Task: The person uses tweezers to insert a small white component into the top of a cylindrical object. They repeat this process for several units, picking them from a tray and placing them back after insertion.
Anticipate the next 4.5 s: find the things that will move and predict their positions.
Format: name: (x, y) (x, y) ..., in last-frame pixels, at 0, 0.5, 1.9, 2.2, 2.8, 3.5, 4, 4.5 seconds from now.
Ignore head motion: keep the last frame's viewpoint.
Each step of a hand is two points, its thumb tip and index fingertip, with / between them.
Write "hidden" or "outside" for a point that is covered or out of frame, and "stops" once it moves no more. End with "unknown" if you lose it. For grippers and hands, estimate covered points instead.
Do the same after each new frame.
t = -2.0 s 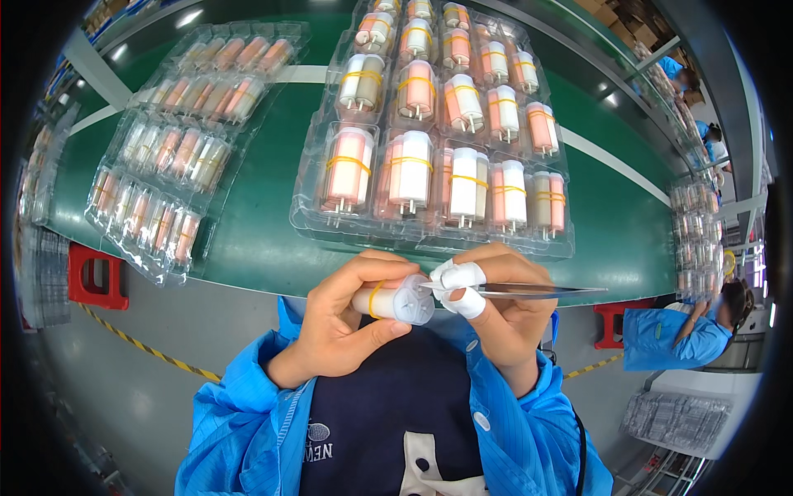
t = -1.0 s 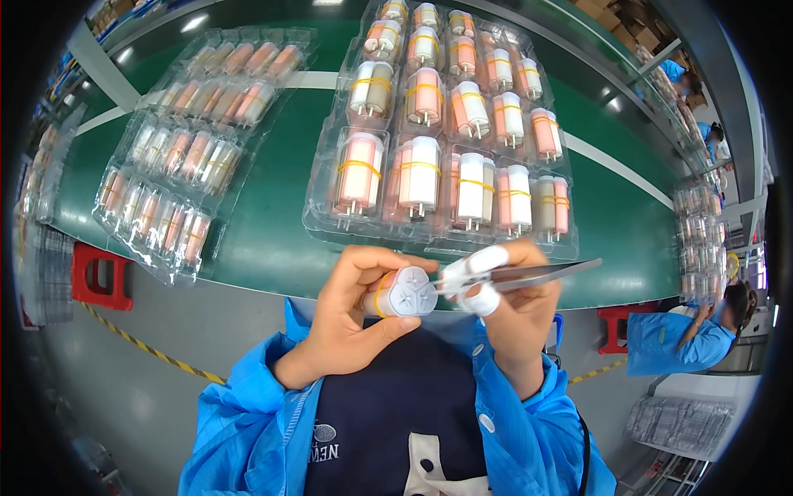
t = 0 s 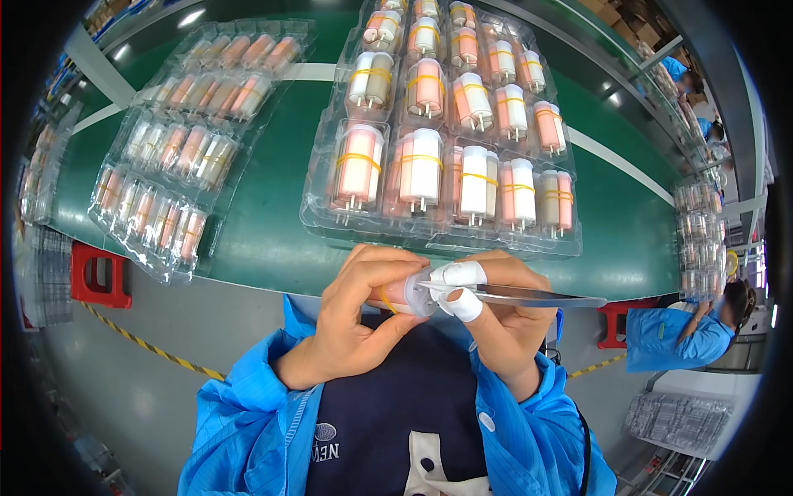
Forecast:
metal tweezers: (511, 294) (510, 292) (509, 292) (507, 288) (551, 303) (538, 309) (532, 304) (533, 304)
rubber-banded bundle of cylinders with white cap: (400, 293) (399, 291) (399, 295) (397, 294) (410, 299) stops
left hand: (423, 314)/(416, 267) (420, 313)/(412, 266) (423, 324)/(415, 270) (423, 322)/(415, 270) (401, 323)/(425, 272) (434, 332)/(432, 280) stops
right hand: (448, 299)/(453, 272) (449, 294)/(453, 273) (446, 294)/(446, 274) (441, 291)/(441, 274) (504, 307)/(517, 273) (478, 309)/(484, 288) (471, 303)/(478, 283) (471, 305)/(479, 283)

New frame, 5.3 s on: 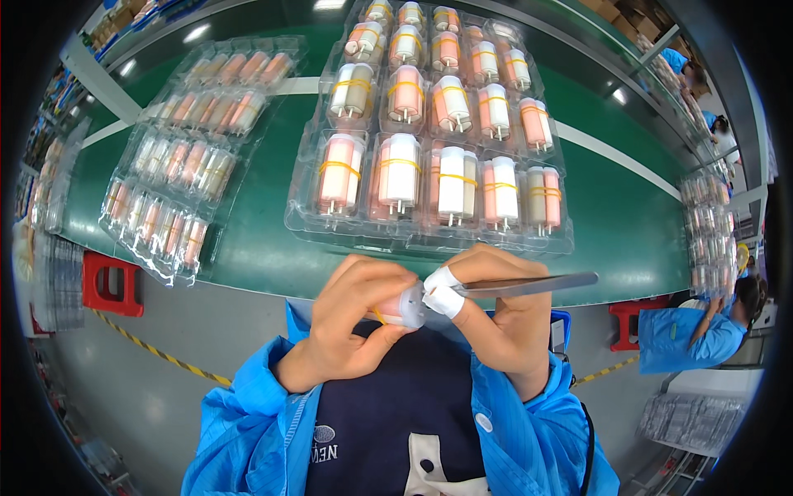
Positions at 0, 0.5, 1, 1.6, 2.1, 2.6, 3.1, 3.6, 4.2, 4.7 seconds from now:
metal tweezers: (508, 288) (509, 295) (501, 303) (500, 298) (511, 293) (508, 296) (493, 306) (489, 302) (484, 308) (483, 305)
left hand: (413, 324)/(411, 281) (407, 327)/(389, 268) (404, 320)/(391, 269) (405, 324)/(391, 270) (408, 317)/(386, 264) (403, 324)/(405, 253) (398, 316)/(399, 264) stops
right hand: (443, 295)/(441, 284) (447, 298)/(449, 276) (434, 295)/(433, 278) (432, 297)/(435, 278) (445, 295)/(449, 271) (444, 299)/(451, 271) (430, 308)/(431, 281) (426, 303)/(428, 280) stops

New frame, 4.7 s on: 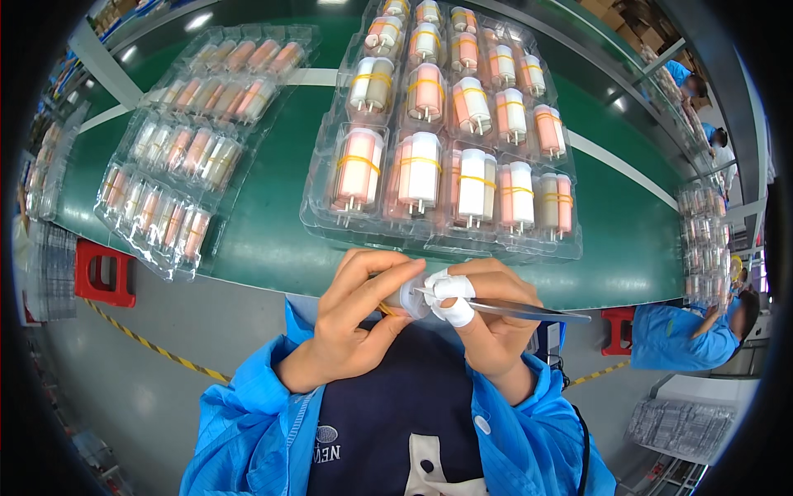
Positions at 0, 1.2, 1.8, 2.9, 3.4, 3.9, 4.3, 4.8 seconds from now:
metal tweezers: (502, 308) (501, 292) (627, 269) (601, 266) (599, 252) (599, 249) (596, 248) (595, 254)
rubber-banded bundle of cylinders with white cap: (403, 296) (398, 293) (346, 283) hidden (485, 30) stops
rubber-banded bundle of cylinders with white cap: (114, 186) (114, 186) (114, 186) (114, 186) (114, 186) (114, 186) (124, 189) (87, 175)
left hand: (408, 313)/(417, 265) (408, 314)/(410, 256) (378, 313)/(379, 207) (518, 45)/(498, 26) (212, 84)/(216, 71) (171, 219)/(159, 202) (133, 194)/(117, 180) (103, 159)/(102, 164)
right hand: (441, 302)/(443, 283) (436, 298)/(438, 275) (605, 257)/(608, 242) (573, 242)/(578, 238) stops

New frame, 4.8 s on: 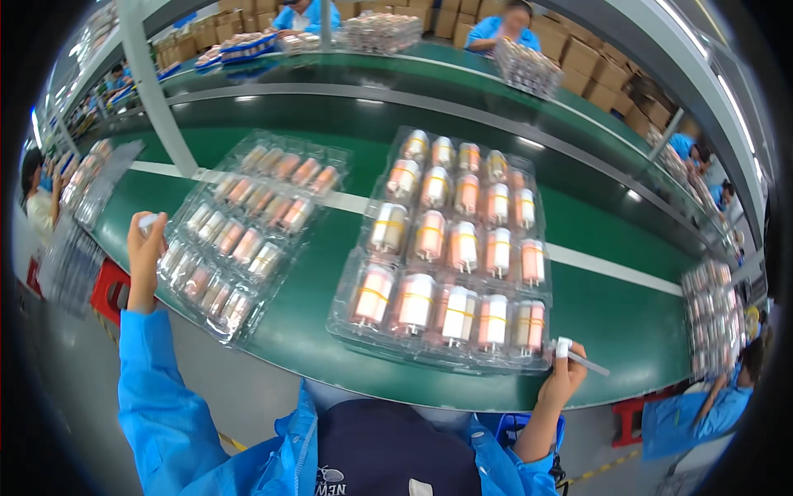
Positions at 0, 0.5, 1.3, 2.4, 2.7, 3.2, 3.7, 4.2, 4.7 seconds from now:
metal tweezers: (579, 360) (567, 389) (490, 415) (482, 402) (480, 403) (483, 398) (489, 397) (489, 393) (487, 400)
rubber-banded bundle of cylinders with white cap: (149, 226) (408, 386) (406, 396) (404, 391) (402, 391) stops
left hand: (165, 219)/(162, 221) (406, 413)/(415, 348) (414, 418)/(426, 374) (415, 414)/(425, 370) (414, 414)/(424, 371) (416, 415)/(426, 372) (407, 419)/(429, 378) stops
right hand: (561, 347)/(563, 343) (553, 395)/(556, 368) (442, 418)/(452, 397) (439, 406)/(445, 388) (438, 405)/(442, 390) (436, 404)/(436, 391) (445, 404)/(450, 385) (444, 398)/(446, 382) (437, 399)/(437, 387)

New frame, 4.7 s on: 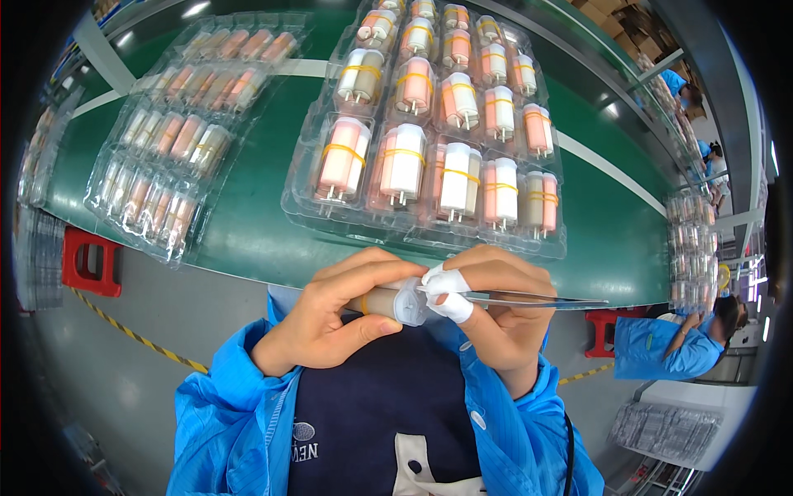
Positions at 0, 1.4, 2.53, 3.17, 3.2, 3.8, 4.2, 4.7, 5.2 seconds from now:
metal tweezers: (512, 299) (501, 299) (497, 297) (497, 285) (499, 284) (494, 282) (501, 285) (498, 288) (494, 307)
rubber-banded bundle of cylinders with white cap: (390, 300) (393, 286) (388, 284) stops
left hand: (405, 333)/(418, 270) (406, 313)/(408, 257) (402, 312)/(405, 257) (400, 311)/(401, 255) (401, 312)/(401, 255) (396, 306)/(404, 257) (394, 314)/(393, 250) (392, 316)/(393, 254) (385, 316)/(397, 254)
right hand: (442, 299)/(442, 282) (437, 302)/(444, 274) (433, 295)/(437, 277) (432, 287)/(433, 268) (433, 289)/(434, 269) (423, 292)/(419, 275) (436, 293)/(444, 263) (431, 291)/(437, 264) (421, 310)/(433, 277)

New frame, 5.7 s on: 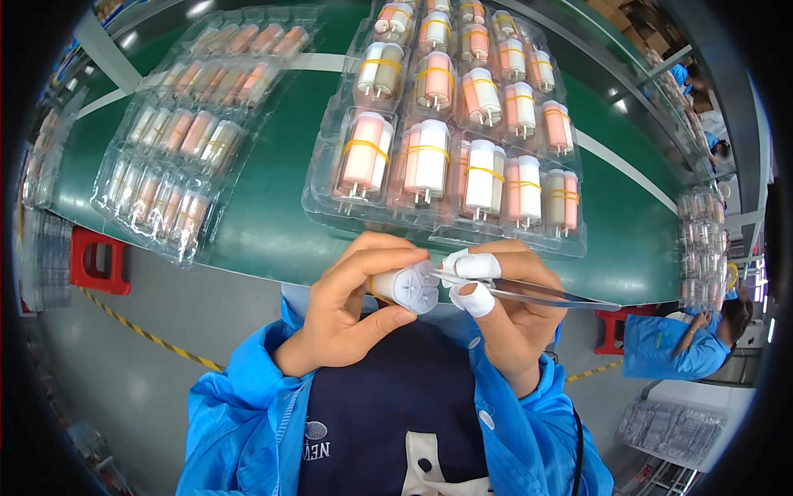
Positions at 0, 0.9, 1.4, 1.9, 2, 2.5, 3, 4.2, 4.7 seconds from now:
metal tweezers: (525, 291) (518, 288) (500, 273) (513, 276) (513, 277) (520, 280) (513, 304) hidden (502, 299)
left hand: (412, 318)/(417, 255) (415, 314)/(416, 257) (415, 311)/(418, 265) (404, 315)/(406, 246) (400, 312)/(405, 244) (420, 320)/(406, 264) (417, 307)/(392, 275) (414, 303)/(396, 268) (414, 301)/(403, 267)
right hand: (457, 291)/(464, 262) (450, 287)/(454, 265) (444, 279)/(441, 264) (457, 293)/(466, 260) (452, 292)/(462, 260) (473, 290)/(480, 260) (450, 310)/(459, 279) unknown

